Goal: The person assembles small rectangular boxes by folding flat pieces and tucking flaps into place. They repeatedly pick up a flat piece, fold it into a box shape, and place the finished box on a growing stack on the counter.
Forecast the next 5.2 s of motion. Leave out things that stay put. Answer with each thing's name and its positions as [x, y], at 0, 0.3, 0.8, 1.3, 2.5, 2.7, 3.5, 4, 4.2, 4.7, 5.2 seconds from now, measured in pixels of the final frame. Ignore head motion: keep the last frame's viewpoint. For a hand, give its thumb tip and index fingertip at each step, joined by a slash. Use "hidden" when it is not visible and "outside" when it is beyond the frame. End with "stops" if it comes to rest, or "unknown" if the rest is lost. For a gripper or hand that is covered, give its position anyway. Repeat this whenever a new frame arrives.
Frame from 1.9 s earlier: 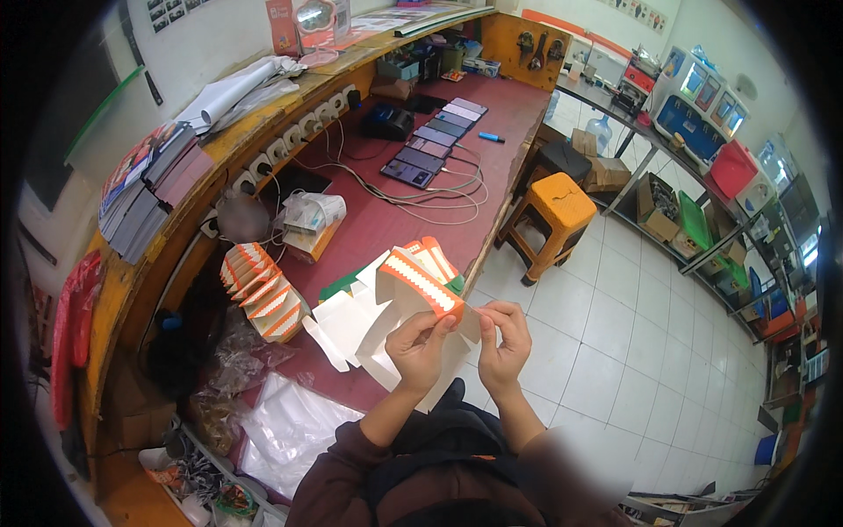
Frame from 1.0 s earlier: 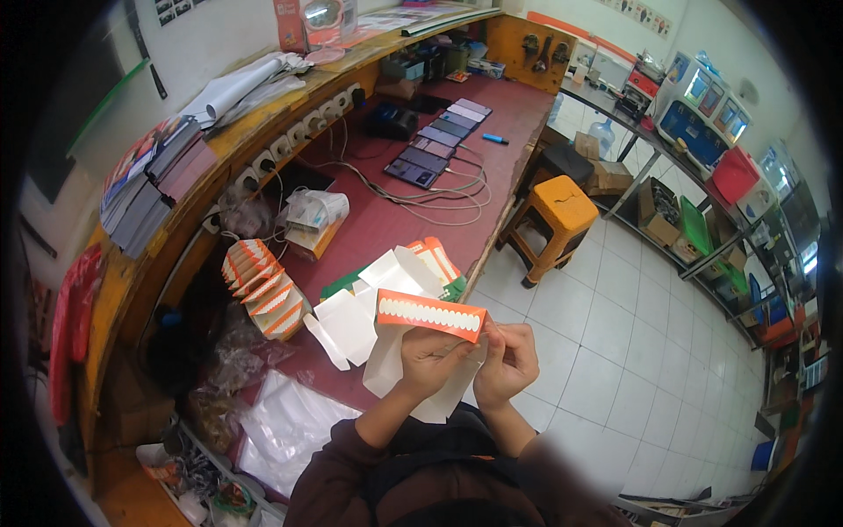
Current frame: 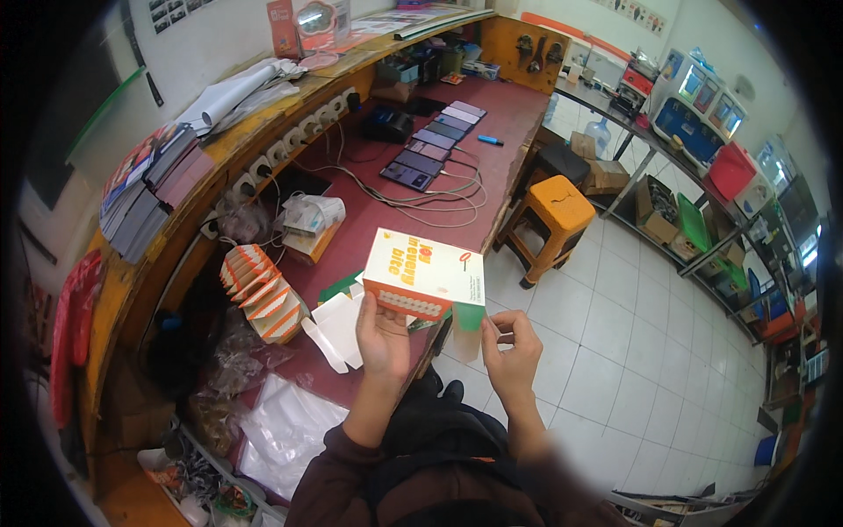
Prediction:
orange, white and green paper food box: [424, 277] [387, 304] [393, 336] [391, 307] [411, 319] [402, 336] [386, 318] [397, 296] [461, 305] [470, 337] [449, 414]
left hand: [372, 294]/[386, 282] [437, 315]/[428, 300] [458, 334]/[449, 320] [438, 324]/[428, 310] [450, 327]/[445, 314] [454, 327]/[453, 314] [458, 328]/[458, 315] [452, 331]/[453, 322] [464, 370]/[467, 366] [470, 388]/[466, 370] [455, 377]/[431, 379]
right hand: [481, 327]/[489, 318] [469, 328]/[469, 322] [470, 333]/[474, 330] [445, 353]/[444, 324] [485, 319]/[484, 318] [476, 324]/[480, 324] [463, 343]/[467, 328] [460, 341]/[468, 329] [469, 329]/[486, 296] [476, 340]/[485, 332] [466, 382]/[468, 371]

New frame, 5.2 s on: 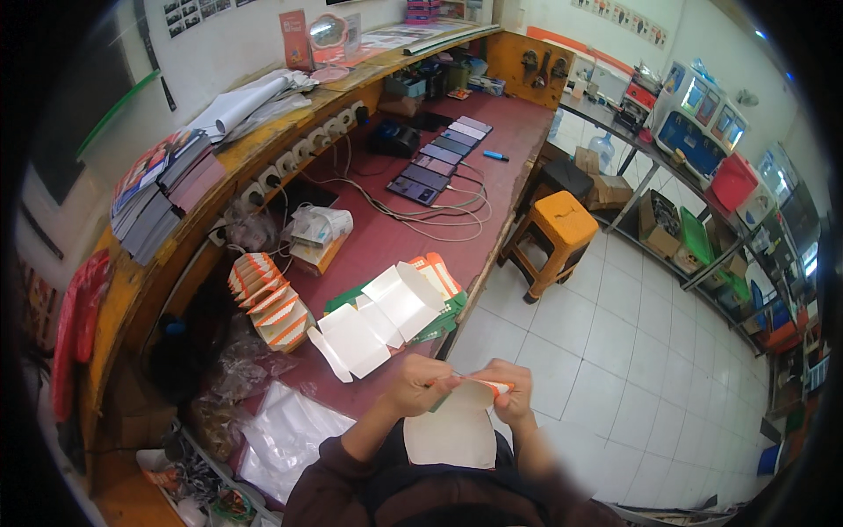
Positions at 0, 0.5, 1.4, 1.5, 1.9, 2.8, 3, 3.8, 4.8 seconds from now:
orange, white and green paper food box: [453, 422] [479, 392] [325, 338] [303, 318] [302, 319] [286, 329] stops
orange, white and green paper food box: [377, 319] [377, 319] [377, 319] [377, 319] [377, 319] [378, 319] [382, 308] [405, 328] [385, 332]
left hand: [459, 386]/[435, 388] [470, 411]/[477, 411] [270, 343]/[264, 328] [270, 343]/[264, 321] [270, 340]/[246, 318] [406, 361]/[397, 338] [406, 343]/[399, 322] [409, 307]/[406, 312] [431, 343]/[414, 317]
right hand: [469, 392]/[472, 381] [510, 334]/[510, 327] [347, 329]/[345, 316] [321, 323]/[318, 302] [305, 304]/[309, 282] [437, 312]/[444, 299] [432, 295]/[437, 292] [434, 329]/[429, 324] [436, 368]/[432, 340]

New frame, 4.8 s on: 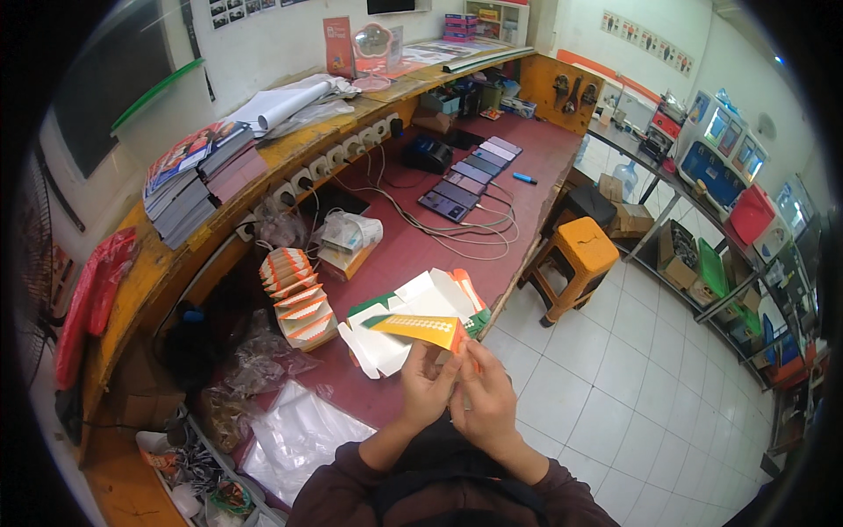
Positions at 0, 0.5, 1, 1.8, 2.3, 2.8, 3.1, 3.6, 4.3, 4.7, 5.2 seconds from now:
orange, white and green paper food box: [424, 337] [456, 356] [457, 318] [410, 336] [440, 320] [416, 377] [406, 356] [480, 332] [456, 368] [432, 349] [455, 313]
left hand: [462, 353]/[447, 326] [484, 381]/[474, 355] [487, 367]/[485, 362] [460, 360]/[444, 329] [500, 374]/[495, 357] [465, 344]/[476, 337] [485, 368]/[486, 346] [439, 328]/[456, 319] [483, 363]/[481, 355] [471, 359]/[460, 335] [400, 314]/[416, 302]
right hand: [463, 377]/[463, 350] [495, 349]/[493, 339] [525, 340]/[510, 345] [445, 401]/[464, 343] [509, 353]/[512, 356] [496, 360]/[504, 355] [490, 366]/[499, 355] [494, 357]/[504, 328] [491, 358]/[497, 354] [468, 371]/[472, 350] [499, 353]/[507, 333]

